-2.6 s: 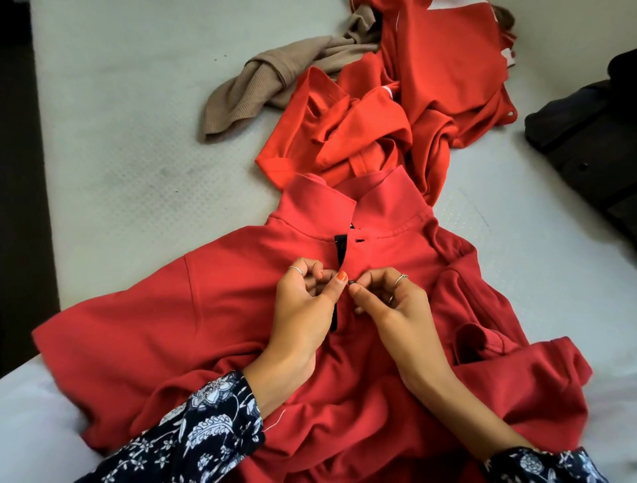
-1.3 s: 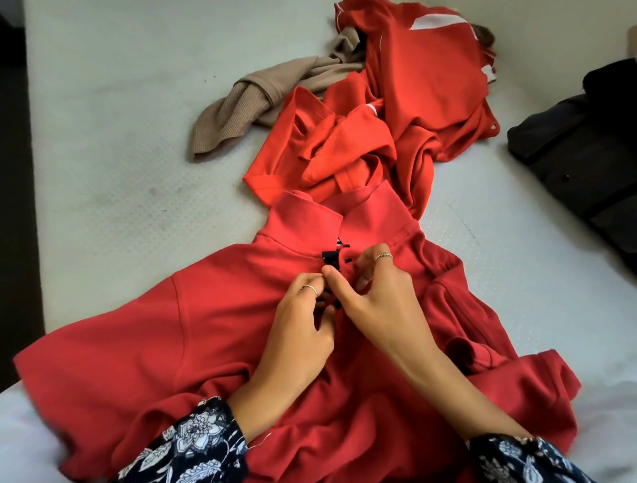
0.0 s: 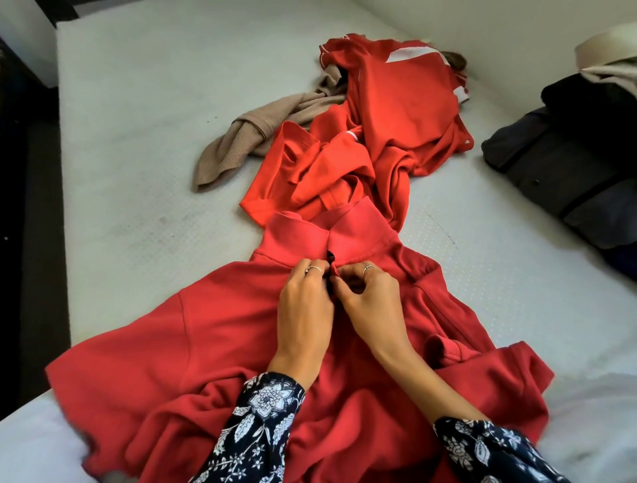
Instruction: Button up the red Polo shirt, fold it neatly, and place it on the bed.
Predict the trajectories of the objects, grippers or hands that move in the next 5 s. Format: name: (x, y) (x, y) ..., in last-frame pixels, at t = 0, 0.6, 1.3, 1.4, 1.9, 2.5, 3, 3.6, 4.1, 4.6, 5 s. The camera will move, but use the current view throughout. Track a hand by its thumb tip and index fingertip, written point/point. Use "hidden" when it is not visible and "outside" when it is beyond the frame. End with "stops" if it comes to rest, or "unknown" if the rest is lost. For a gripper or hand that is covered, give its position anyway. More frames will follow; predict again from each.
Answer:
red polo shirt with blue logo: (328, 388) (331, 390) (334, 392) (334, 390) (339, 392) (333, 396) (328, 397) (324, 389) (319, 390) (318, 400) (318, 403)
left hand: (321, 280)/(328, 268) (315, 275)/(314, 277) (331, 273)/(323, 272) (330, 273)/(323, 271) (320, 274)/(323, 278) (307, 273)/(319, 276) (312, 283)/(316, 280) (308, 292)/(316, 278) (310, 288)/(313, 277) (196, 292)/(179, 274) (147, 329)/(130, 350)
right hand: (334, 277)/(333, 270) (338, 272)/(329, 275) (333, 280)/(333, 280) (334, 281)/(331, 280) (328, 282)/(327, 286) (328, 281)/(325, 283) (328, 282)/(329, 287) (325, 287)/(319, 291) (336, 298)/(316, 285) (451, 319)/(467, 292) (491, 351)/(479, 341)

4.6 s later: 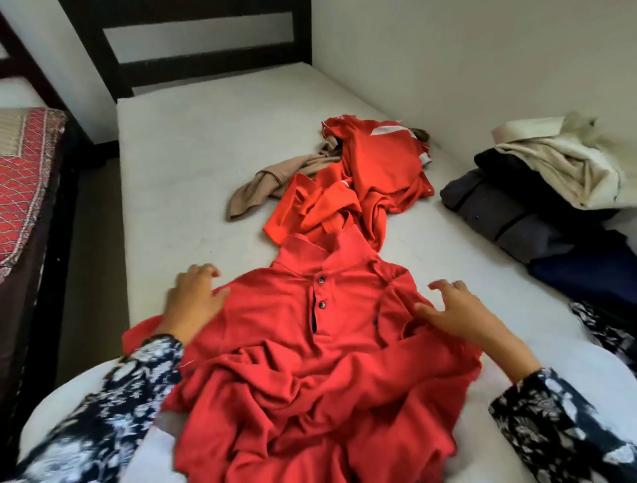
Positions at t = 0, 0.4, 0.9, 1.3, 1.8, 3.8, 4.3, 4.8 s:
red polo shirt with blue logo: (318, 373) (318, 371) (321, 331) (329, 337) (324, 332) hidden hidden hidden
left hand: (229, 288)/(217, 275) (194, 311)/(181, 325) (150, 266)/(127, 277) (187, 318)/(170, 318) (198, 268)/(183, 245) unknown
right hand: (416, 306)/(429, 290) (442, 325)/(436, 322) (518, 252)/(510, 256) (451, 261)/(497, 256) (444, 227)/(442, 226) unknown

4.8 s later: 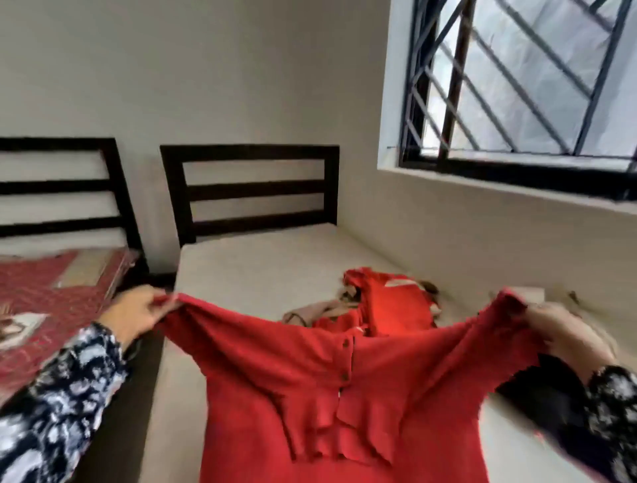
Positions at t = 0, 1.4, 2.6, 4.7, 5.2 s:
red polo shirt with blue logo: hidden (327, 410) (339, 412) outside outside
red polo shirt with white trim: (386, 304) (354, 303) (370, 302) stops
tan ribbed garment: (314, 314) (293, 303) (280, 307) stops

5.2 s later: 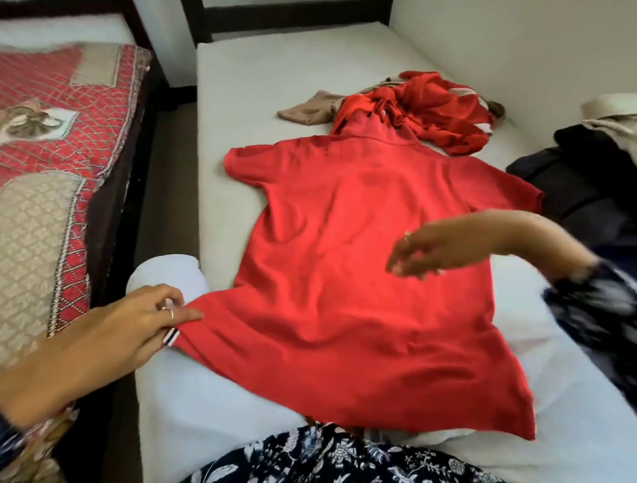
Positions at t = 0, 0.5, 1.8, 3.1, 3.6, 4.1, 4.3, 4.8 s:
red polo shirt with blue logo: (368, 279) (330, 273) (393, 277) (413, 269) (391, 288) (350, 267) (359, 266) (357, 279)
left hand: (165, 328)/(206, 305) (147, 328)/(185, 330) (353, 388)/(359, 351) (513, 236)/(512, 230) (483, 180)/(490, 167) (350, 172)/(334, 156) (349, 170)/(331, 155) (323, 317)/(289, 318)
right hand: (398, 274)/(391, 278) (241, 205)/(243, 195) (396, 224)/(392, 231) (462, 349)/(447, 331) unknown

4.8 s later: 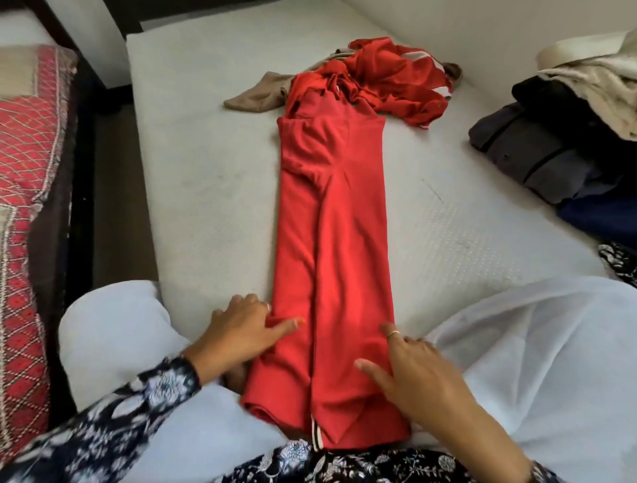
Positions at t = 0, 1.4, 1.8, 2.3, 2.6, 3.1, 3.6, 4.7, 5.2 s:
red polo shirt with blue logo: (333, 274) (333, 189) (332, 180) (337, 266) (348, 273) (332, 230) (337, 229) outside outside
left hand: (301, 322)/(267, 327) (326, 266)/(314, 231) (310, 252)/(316, 238) (325, 330)/(300, 334) (322, 278)/(317, 298) (301, 217)/(285, 198) (284, 216)/(271, 202) (397, 179)/(397, 188) (404, 190)/(403, 195)
right hand: (353, 354)/(375, 319) (362, 249)/(365, 224) (363, 278)/(359, 258) (392, 337)/(406, 335) (395, 292)/(418, 283) (333, 242)/(336, 220) (340, 309)/(337, 265) outside/(610, 212) outside

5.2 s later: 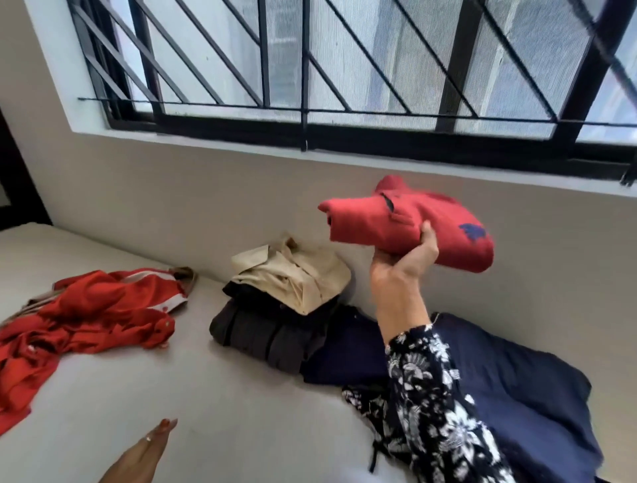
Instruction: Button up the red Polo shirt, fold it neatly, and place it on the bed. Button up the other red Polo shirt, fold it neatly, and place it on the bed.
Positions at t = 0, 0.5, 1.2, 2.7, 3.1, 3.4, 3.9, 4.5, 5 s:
red polo shirt with blue logo: (408, 224) (356, 338) stops
red polo shirt with white trim: (85, 319) (85, 319) (85, 319) (8, 349) outside outside outside outside outside
left hand: (158, 437)/(171, 427) (192, 429)/(199, 421) (85, 445)/(59, 431) unknown
right hand: (425, 216)/(413, 215) (371, 357)/(363, 355) (196, 370)/(188, 378) (227, 194)/(216, 191) (127, 241)/(124, 245) outside outside (80, 118)/(70, 90) outside

